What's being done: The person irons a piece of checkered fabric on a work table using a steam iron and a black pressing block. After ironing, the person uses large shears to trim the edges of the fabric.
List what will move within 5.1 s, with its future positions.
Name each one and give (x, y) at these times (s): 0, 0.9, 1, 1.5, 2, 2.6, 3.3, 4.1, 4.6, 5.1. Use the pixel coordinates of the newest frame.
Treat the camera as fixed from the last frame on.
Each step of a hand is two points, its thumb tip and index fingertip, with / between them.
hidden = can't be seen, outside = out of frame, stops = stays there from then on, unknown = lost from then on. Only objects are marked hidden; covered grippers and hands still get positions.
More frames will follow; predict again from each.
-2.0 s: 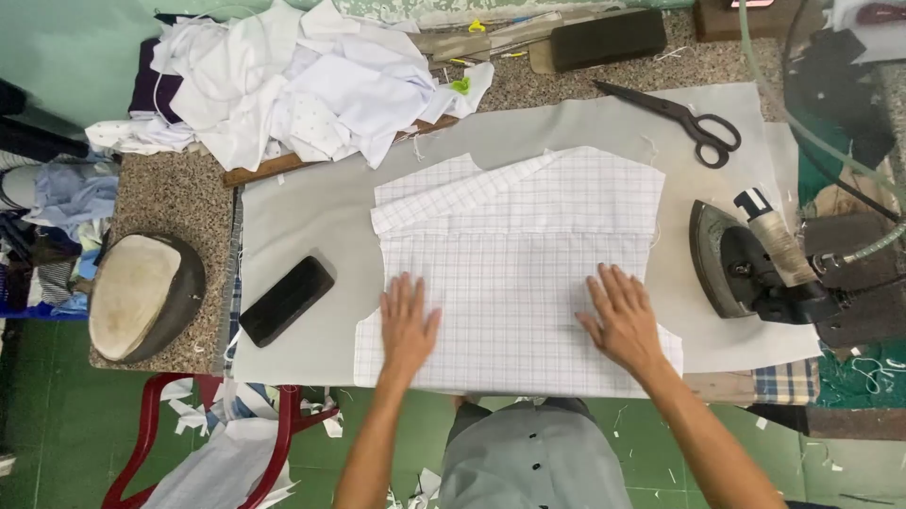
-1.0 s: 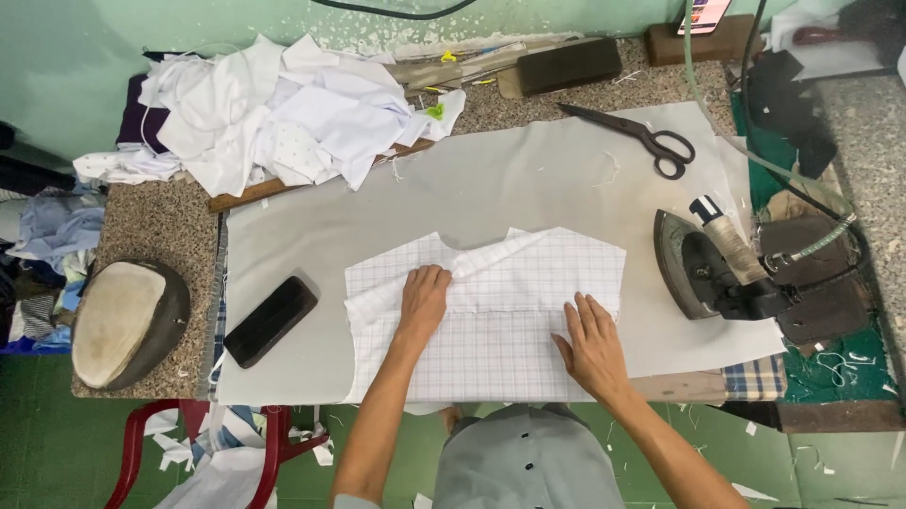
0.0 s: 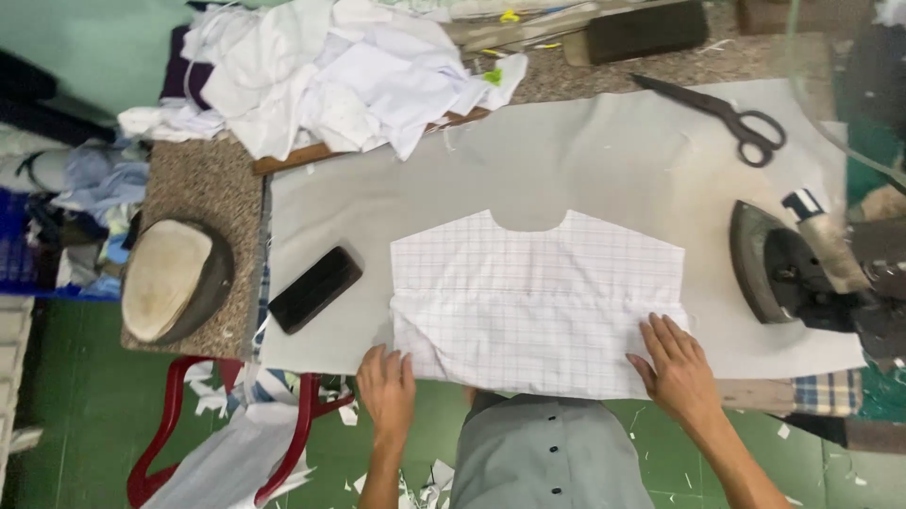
steam iron: (790, 266) (790, 266) (790, 266) (790, 266) (729, 292) (611, 296) (506, 283) (497, 292) (501, 286) (499, 281)
black pressing block: (314, 288) (314, 288) (314, 288) (314, 288) (314, 288) (314, 288) (314, 288) (462, 366) (677, 325) (677, 325)
left hand: (408, 357)/(397, 355) (437, 325)/(423, 295) (449, 320)/(427, 287) (769, 381)/(751, 333) (449, 325)/(431, 319) (420, 303)/(408, 285) (418, 307)/(399, 286) (492, 373)/(461, 350) (605, 327)/(604, 333) (424, 297)/(407, 285)
right hand: (630, 359)/(645, 322) (699, 342)/(713, 326) (753, 343)/(770, 324) (852, 304)/(855, 279) (727, 298)/(712, 264) (590, 319)/(603, 289) (479, 302)/(497, 276) (468, 296)/(467, 271) (464, 293)/(472, 276) (465, 296)/(476, 270)

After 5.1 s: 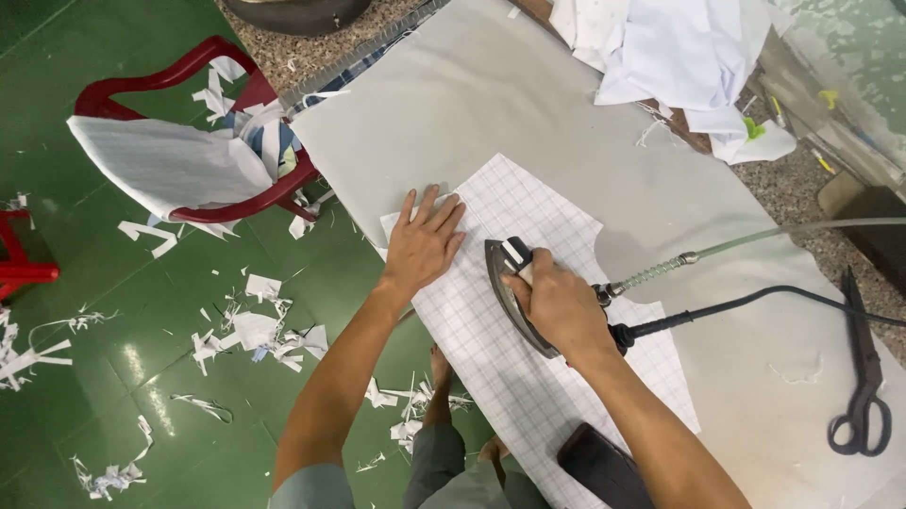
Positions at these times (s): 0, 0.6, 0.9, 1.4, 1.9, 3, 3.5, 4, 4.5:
steam iron: (541, 297) (496, 251) (466, 223) (464, 231) (469, 255) (432, 193) (518, 305) (595, 400) (662, 486)
black pressing block: (606, 469) (606, 469) (606, 469) (579, 427) (551, 383) (440, 357) (434, 209) (456, 229) (456, 229)
left hand: (466, 233)/(463, 207) (441, 264)/(422, 225) (434, 287)/(406, 248) (622, 482)/(625, 477) (597, 439)/(601, 420) (429, 389)/(424, 336) (444, 236)/(434, 199) outside (539, 508)/(538, 496)
right hand: (506, 278)/(535, 267) (459, 242)/(495, 234) (430, 210)/(469, 202) (431, 197)/(463, 200) (435, 237)/(464, 240) (392, 167)/(427, 165) (488, 288)/(515, 287) (564, 384)/(588, 383) (632, 478)/(656, 474)

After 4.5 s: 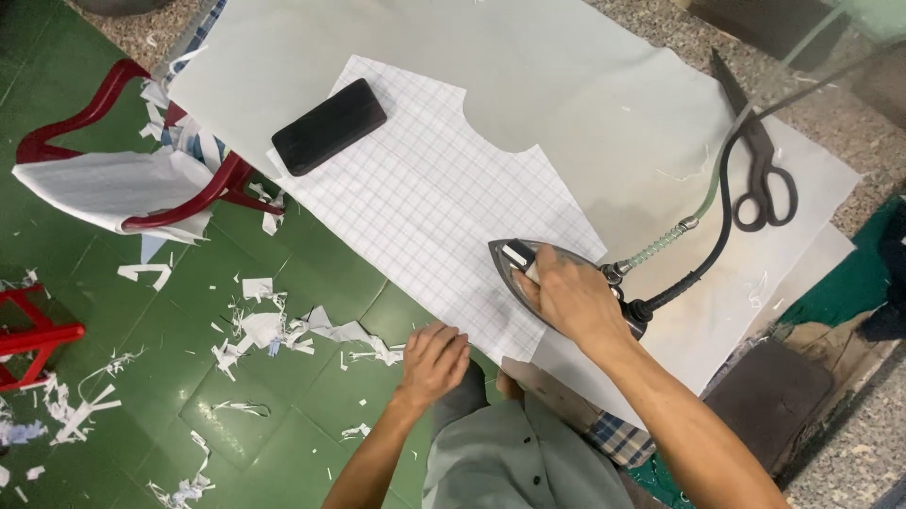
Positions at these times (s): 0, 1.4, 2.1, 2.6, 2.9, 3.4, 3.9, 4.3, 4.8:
white checkered fabric piece: (439, 212) (439, 212) (439, 212) (411, 205) (423, 204) (427, 200) (441, 194) stops
steam iron: (555, 286) (584, 338) (635, 344) (635, 344) (635, 344) (635, 344) (635, 344) (636, 338) (430, 270)
black pressing block: (328, 127) (494, 250) (283, 86) (228, 75) stops
left hand: (468, 348)/(465, 339) (479, 271)/(513, 253) (278, 112)/(278, 73) (331, 172)/(334, 143) (376, 211)/(384, 182) (387, 131)/(393, 101) (362, 154)/(358, 110) (479, 315)/(498, 276) (299, 170)/(292, 138)
right hand: (518, 282)/(546, 277) (602, 303)/(618, 333) (519, 320)/(536, 305) (507, 211)/(507, 208) (445, 239)/(457, 218) (503, 218)/(523, 202) (584, 357)/(655, 365) (653, 313)/(692, 317) (402, 265)/(430, 253)

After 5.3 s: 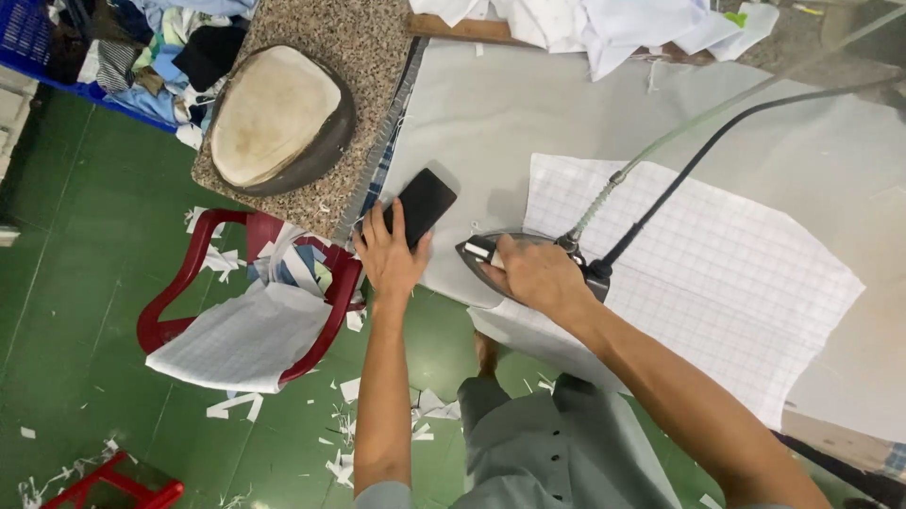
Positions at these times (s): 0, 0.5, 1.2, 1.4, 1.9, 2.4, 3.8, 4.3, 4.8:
steam iron: (527, 269) (796, 386) outside (858, 396) (673, 310) (719, 236) (724, 353) (817, 330) (884, 315)
black pressing block: (413, 212) (586, 306) (672, 296) (678, 236) (684, 180) (613, 272) (753, 223) (723, 283) (739, 275)
left hand: (428, 231)/(396, 200) (581, 334)/(589, 291) (666, 321)/(701, 300) (669, 260)/(700, 236) (672, 204)/(701, 179) (601, 297)/(636, 277) (721, 237)/(771, 218) (701, 301)/(736, 290) (717, 299)/(756, 279)
right hand: (488, 271)/(509, 256) (777, 386)/(793, 370) outside (873, 399)/(903, 380) (644, 292)/(675, 278) (688, 216)/(720, 216) (712, 315)/(748, 324) (797, 295)/(828, 315) (870, 284)/(905, 290)

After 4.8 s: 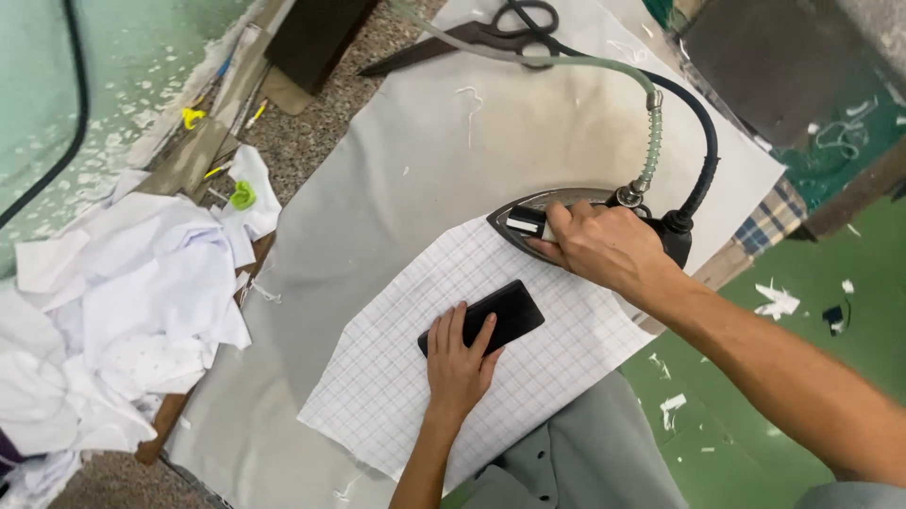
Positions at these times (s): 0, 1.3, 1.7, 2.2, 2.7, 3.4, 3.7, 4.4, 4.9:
steam iron: (583, 230) (526, 414) (438, 433) (381, 449) (391, 452) (337, 483) (302, 494) (414, 370) (700, 223)
black pressing block: (484, 322) (553, 227) (553, 227) (553, 227) (550, 227) (463, 347) (434, 371) (298, 390) (422, 339)
left hand: (501, 343)/(494, 313) (377, 476)/(346, 493) (406, 451)/(373, 446) (458, 471)/(446, 464) (547, 304)/(557, 316) (478, 361)/(483, 359) (438, 362)/(430, 359) (331, 384)/(296, 384) (440, 352)/(416, 322)
right hand: (539, 244)/(563, 212) (545, 413)/(499, 379) (461, 434)/(431, 415) (387, 459)/(372, 433) (384, 482)/(375, 436) (334, 504)/(323, 472) outside/(296, 487) (392, 384)/(397, 338) (660, 207)/(692, 188)

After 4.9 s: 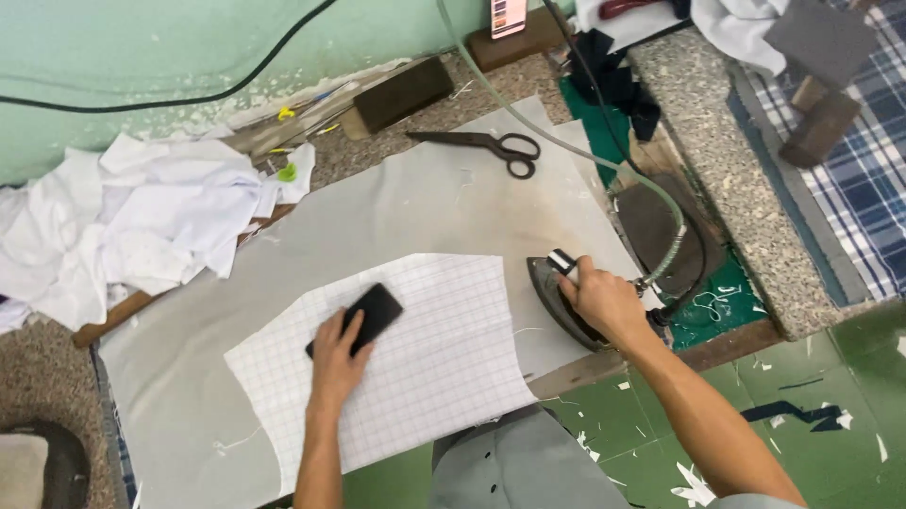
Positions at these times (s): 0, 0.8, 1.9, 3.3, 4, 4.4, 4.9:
white checkered fabric piece: (396, 361) (396, 361) (387, 455) (374, 299) (372, 300) (373, 282) (370, 281)
steam iron: (578, 300) (680, 224) (673, 232) stops
black pressing block: (360, 321) (297, 337) (148, 418) stops
left hand: (369, 343)/(361, 308) (304, 367)/(290, 337) outside (239, 489)/(251, 459) (312, 377)/(289, 361) (280, 308)/(269, 287) (364, 328)/(354, 300)
right hand: (557, 281)/(584, 280) (678, 245)/(684, 224) (525, 445)/(542, 447) (571, 384)/(533, 361) (436, 282)/(432, 253) (438, 235)/(450, 208) (363, 310)/(357, 282)

